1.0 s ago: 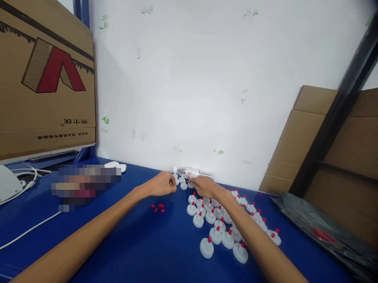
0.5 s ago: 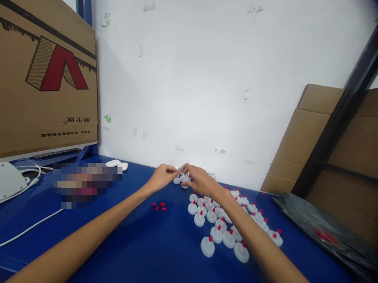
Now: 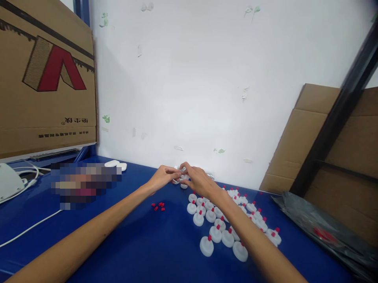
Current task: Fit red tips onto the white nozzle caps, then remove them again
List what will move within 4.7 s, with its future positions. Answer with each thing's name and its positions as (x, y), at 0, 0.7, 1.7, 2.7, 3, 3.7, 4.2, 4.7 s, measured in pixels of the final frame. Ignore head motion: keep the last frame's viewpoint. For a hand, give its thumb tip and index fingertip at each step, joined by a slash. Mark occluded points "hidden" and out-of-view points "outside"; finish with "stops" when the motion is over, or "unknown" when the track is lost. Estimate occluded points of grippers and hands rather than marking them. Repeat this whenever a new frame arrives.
white nozzle cap: (184, 175) (184, 171) (184, 171) (186, 170) (184, 168) (191, 172) hidden hidden
left hand: (183, 174)/(185, 175) (178, 168)/(182, 168) (179, 165)/(179, 179) (182, 169)/(178, 174) (183, 165)/(177, 175) (173, 190)/(172, 191) (165, 210)/(167, 206) (168, 205)/(171, 205)
right hand: (183, 181)/(179, 171) (183, 171)/(180, 166) (183, 171)/(179, 165) (181, 165)/(182, 167) (181, 165)/(185, 164) (191, 167)/(189, 173) (189, 177)/(187, 178) (180, 184)/(182, 187)

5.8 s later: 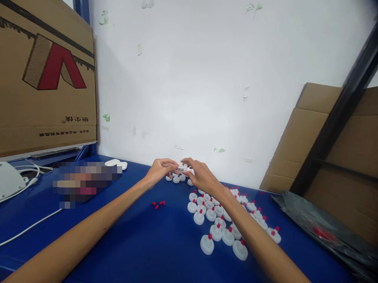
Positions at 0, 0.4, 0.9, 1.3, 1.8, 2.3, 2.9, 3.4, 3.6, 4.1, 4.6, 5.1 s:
white nozzle cap: (185, 169) (184, 169) (183, 173) (190, 187) (190, 187) (190, 188) (190, 188) (190, 188) (190, 188) hidden hidden hidden
white nozzle cap: hidden hidden hidden hidden (182, 182) (192, 169) (186, 173) (186, 172) (184, 173) (184, 176) (184, 192) (184, 196)
left hand: (181, 166)/(179, 167) (183, 165)/(181, 173) (181, 164)/(177, 175) (173, 179)/(178, 175) (183, 177)/(180, 180) (163, 206)/(166, 202) (182, 177)/(182, 178) (183, 171)/(183, 173) (183, 172)/(181, 180) (186, 175)/(180, 186) (183, 187)/(184, 187) (170, 178)/(173, 175)
right hand: (186, 172)/(180, 163) (187, 172)/(181, 163) (182, 176)/(178, 171) (187, 184)/(189, 188) (179, 186)/(182, 178) (190, 172)/(189, 166) (182, 177)/(182, 171) (181, 175)/(182, 169) (180, 176)/(183, 173) (180, 181)/(182, 176) (181, 174)/(187, 178) (179, 180)/(181, 182)

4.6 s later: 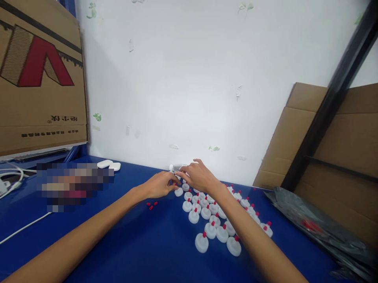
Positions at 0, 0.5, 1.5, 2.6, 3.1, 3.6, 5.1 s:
white nozzle cap: hidden hidden (179, 177) (178, 172) (176, 176) (170, 189) (170, 189)
white nozzle cap: hidden hidden hidden hidden hidden (176, 178) (178, 169)
small red tip: (156, 204) (156, 204) hidden (174, 171) (172, 178) (171, 184) (171, 184)
left hand: (178, 187)/(179, 186) (164, 178)/(168, 174) (157, 208)/(157, 205) (178, 170)/(176, 179) (176, 174)/(172, 182) (164, 188)/(162, 189) (168, 180)/(169, 180)
right hand: (176, 174)/(182, 177) (173, 180)/(175, 182) (176, 178)/(178, 173) (173, 175)/(176, 172) (174, 176)/(177, 171) (180, 176)/(174, 171) (183, 176)/(175, 163)

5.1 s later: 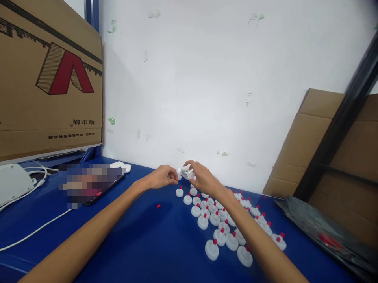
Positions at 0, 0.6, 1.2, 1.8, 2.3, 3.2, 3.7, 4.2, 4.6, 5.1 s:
white nozzle cap: (188, 173) (186, 174) (187, 171) (186, 183) hidden hidden hidden hidden hidden hidden
small red tip: (159, 206) (159, 206) (159, 206) (159, 206) (159, 206) hidden hidden (183, 176) hidden hidden
left hand: (178, 183)/(178, 183) (182, 174)/(183, 175) (184, 169)/(180, 179) (174, 181)/(179, 172) (173, 183)/(180, 174) (176, 176)/(173, 176) (189, 179)/(187, 179) (187, 176)/(190, 178) (187, 172)/(188, 179) (179, 174)/(178, 178)
right hand: (192, 180)/(185, 167) (187, 177)/(183, 168) (186, 174)/(183, 171) (186, 183)/(186, 189) (179, 181)/(176, 183) (169, 203)/(165, 207) (186, 172)/(184, 173) (185, 174)/(182, 175) (185, 175)/(183, 176) (214, 164)/(211, 164)

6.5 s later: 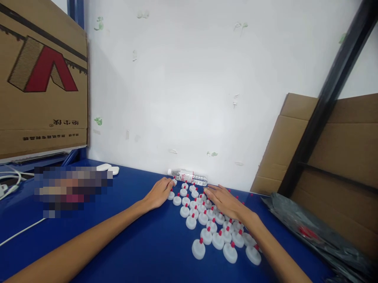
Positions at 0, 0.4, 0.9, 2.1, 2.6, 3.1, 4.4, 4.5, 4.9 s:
white nozzle cap with red tip: (230, 252) (230, 252) (230, 252) (230, 252) (230, 252) (230, 252) (234, 261) (233, 250) hidden
white nozzle cap with red tip: (260, 237) (260, 237) (262, 252) stops
white nozzle cap with red tip: (253, 255) (253, 255) (257, 264) (258, 266) stops
left hand: (173, 181)/(176, 187) (176, 182)/(177, 176) (180, 188)/(180, 179) (197, 184)/(193, 178) (195, 182)/(192, 176) (197, 184)/(194, 178) outside/(255, 242) (245, 262)/(248, 231) (249, 251)/(254, 223)
right hand: (207, 193)/(202, 190) (236, 180)/(227, 184) (224, 180)/(212, 182) (225, 180)/(213, 182) (228, 180)/(216, 181) (226, 180)/(214, 183) (231, 179)/(218, 184) (231, 179)/(217, 184) (245, 179)/(232, 184)

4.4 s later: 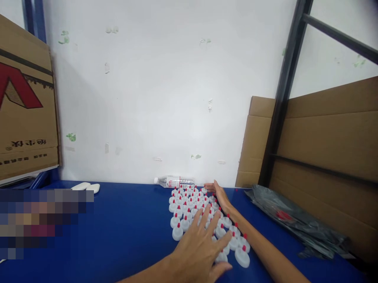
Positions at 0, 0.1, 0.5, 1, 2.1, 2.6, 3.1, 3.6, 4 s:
white nozzle cap with red tip: (221, 258) (220, 247) hidden hidden hidden hidden hidden hidden hidden
left hand: (237, 276)/(237, 235) (230, 257)/(231, 226) (232, 245)/(235, 217) (243, 226)/(233, 212) (209, 249)/(211, 214) (203, 220)/(204, 200) (213, 240)/(219, 226) (205, 238)/(217, 241) (199, 230)/(203, 230)
right hand: (215, 179)/(204, 185) (215, 179)/(204, 185) (228, 176)/(217, 183) (247, 174)/(234, 179) (229, 177)/(217, 181) (230, 175)/(215, 180) (210, 179)/(206, 183) (194, 191)/(191, 194) (189, 197)/(187, 198)

